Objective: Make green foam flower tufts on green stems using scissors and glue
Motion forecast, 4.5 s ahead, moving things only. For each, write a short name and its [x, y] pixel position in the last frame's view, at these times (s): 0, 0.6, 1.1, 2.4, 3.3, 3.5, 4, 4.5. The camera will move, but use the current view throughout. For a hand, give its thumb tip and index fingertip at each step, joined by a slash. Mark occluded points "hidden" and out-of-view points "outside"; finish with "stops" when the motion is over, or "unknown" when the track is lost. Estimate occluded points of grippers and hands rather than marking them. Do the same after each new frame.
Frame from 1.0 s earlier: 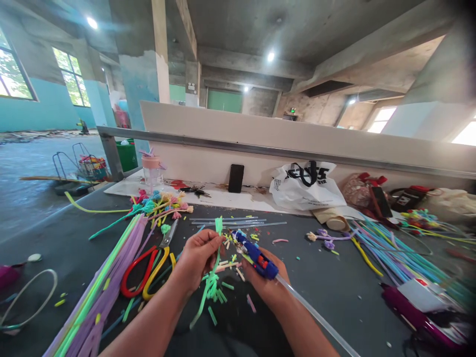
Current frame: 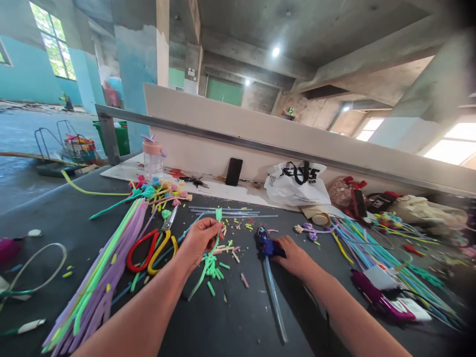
green pipe-cleaner stem with tuft: [210, 256] [218, 254] [230, 258] [235, 266] [232, 266] stops
blue hot glue gun: [267, 244] [280, 249] stops
short green pipe-cleaner piece: hidden hidden [256, 224] [250, 239] [247, 240] hidden hidden hidden
left hand: [224, 224]/[222, 231] [231, 229]/[227, 237] [242, 238]/[237, 246] [249, 250]/[242, 258] [247, 252]/[238, 261] stops
right hand: [277, 258]/[271, 244] [234, 263]/[230, 266] [257, 223]/[255, 221] [252, 235]/[254, 239] [247, 236]/[250, 239] stops

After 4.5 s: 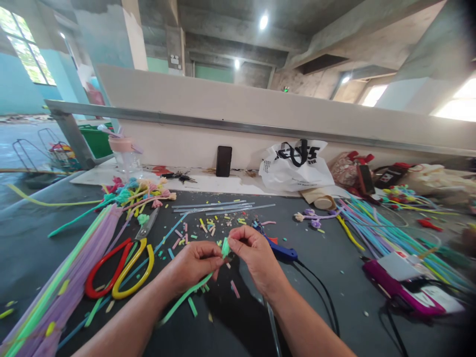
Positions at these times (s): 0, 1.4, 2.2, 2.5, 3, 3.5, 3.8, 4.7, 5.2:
green pipe-cleaner stem with tuft: [208, 279] [206, 288] [163, 352] [175, 342] [183, 342] outside outside outside outside
blue hot glue gun: [277, 248] [277, 248] [277, 248] [277, 248] [277, 248] [260, 243] [263, 240] [245, 355] [246, 353]
left hand: [228, 258]/[219, 272] [213, 233]/[207, 243] [181, 296]/[173, 306] [191, 295]/[185, 305] [198, 296]/[193, 306] [198, 312]/[193, 319] [195, 311]/[191, 319] [201, 308]/[196, 318] [200, 308]/[194, 319]
right hand: [228, 239]/[233, 241] [230, 238]/[222, 234] [197, 281]/[197, 289] [205, 263]/[208, 271] [203, 275]/[202, 281] [273, 256]/[257, 232] [277, 254]/[268, 231] [243, 354]/[241, 356] outside

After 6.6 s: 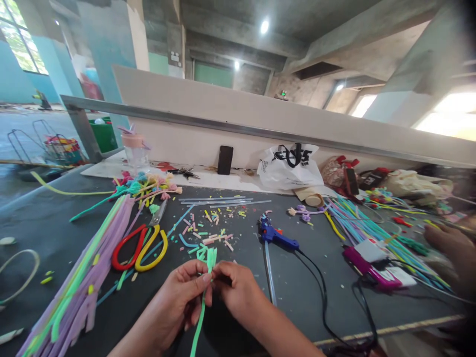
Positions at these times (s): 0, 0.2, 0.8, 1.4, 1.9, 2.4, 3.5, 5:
green pipe-cleaner stem with tuft: [203, 305] [203, 306] [201, 314] [199, 320] [200, 319] [201, 318] [199, 315] [206, 276]
short green pipe-cleaner piece: hidden [213, 282] [228, 268] [224, 273] hidden hidden hidden hidden
left hand: [214, 270]/[209, 280] [213, 271]/[209, 281] [220, 279]/[216, 288] [222, 281]/[218, 291] [223, 284]/[218, 293] [226, 283]/[219, 293] [219, 281]/[214, 293] [215, 248]/[212, 252]
right hand: [214, 281]/[210, 285] [212, 279]/[211, 284] [238, 263]/[237, 270] [240, 265]/[235, 274] [234, 266]/[230, 274] [231, 264]/[228, 271] [220, 275]/[222, 266] [202, 285]/[200, 295]

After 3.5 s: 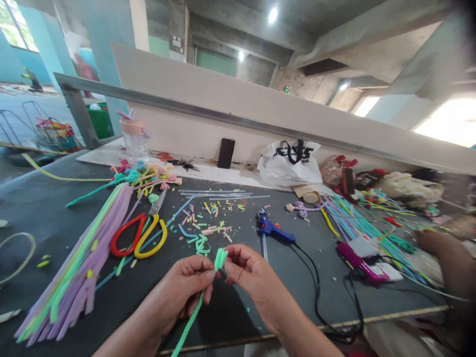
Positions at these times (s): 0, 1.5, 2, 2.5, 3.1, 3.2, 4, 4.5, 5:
green pipe-cleaner stem with tuft: [200, 300] [207, 264] [196, 273] [190, 283] [185, 289] [185, 290] [195, 280] [183, 281] [178, 274]
left hand: [220, 269]/[215, 280] [217, 238]/[213, 241] [215, 239]/[209, 243] [221, 246]/[211, 251] [221, 246]/[213, 254] [221, 245]/[212, 254] [211, 241]/[209, 246] [199, 231]/[199, 237] [192, 225]/[194, 231]
right hand: [222, 263]/[223, 255] [203, 272]/[200, 282] [232, 242]/[232, 234] [226, 245]/[227, 237] [227, 245]/[230, 245] [228, 245]/[230, 245] [236, 239]/[234, 235] [231, 257]/[223, 254] [221, 264]/[216, 268]

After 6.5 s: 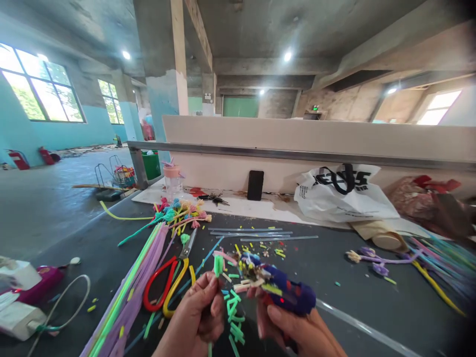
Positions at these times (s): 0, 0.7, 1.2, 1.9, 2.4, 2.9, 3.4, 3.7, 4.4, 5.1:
green pipe-cleaner stem with tuft: [214, 296] [205, 298] [210, 298] [210, 300] [210, 303] [211, 303] [206, 355] [199, 356] [204, 356] outside
blue hot glue gun: [283, 288] [288, 276] [265, 303] [261, 298] [258, 301] [261, 305] [333, 308] [338, 321] [335, 334] [335, 334]
left hand: [217, 276]/[218, 284] [208, 271]/[208, 278] [215, 273]/[211, 281] [214, 273]/[213, 285] [217, 274]/[212, 290] [218, 275]/[216, 285] [219, 289]/[216, 291] [214, 287]/[212, 289] [219, 290]/[217, 296] [230, 296]/[226, 309]
right hand: [269, 304]/[253, 295] [273, 282]/[263, 287] [254, 326]/[250, 309] [250, 315]/[250, 304] [249, 311]/[246, 304] [250, 309]/[250, 301] [334, 317]/[328, 295] [367, 321]/[344, 294] [240, 304]/[232, 304] [256, 291]/[249, 296]

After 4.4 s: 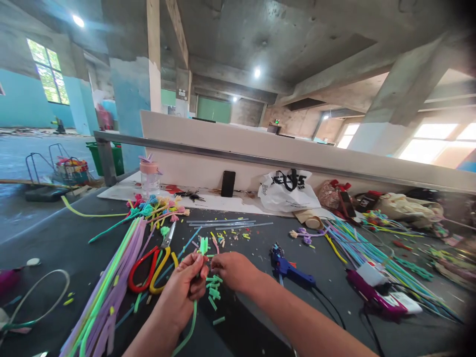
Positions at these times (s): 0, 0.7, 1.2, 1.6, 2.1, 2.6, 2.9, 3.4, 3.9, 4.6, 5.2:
green pipe-cleaner stem with tuft: [196, 301] [200, 306] [199, 308] [198, 309] [197, 312] [197, 311] [198, 312] [197, 314] [197, 316] [201, 316] [206, 325]
left hand: [205, 257]/[202, 264] [213, 261]/[210, 271] [214, 262]/[211, 272] [216, 264]/[210, 273] [218, 266]/[213, 274] [217, 266]/[213, 274] [217, 267]/[213, 273] [218, 268]/[215, 276] [220, 271]/[216, 279] [223, 276]/[220, 284] [207, 281]/[203, 279]
right hand: [218, 271]/[212, 273] [232, 254]/[227, 258] [226, 258]/[227, 262] [225, 258]/[226, 261] [224, 257]/[227, 259] [225, 258]/[221, 251] [230, 254]/[226, 251] [229, 255]/[226, 260] [229, 255]/[226, 261] [248, 311]/[241, 310] [241, 331]/[229, 329]

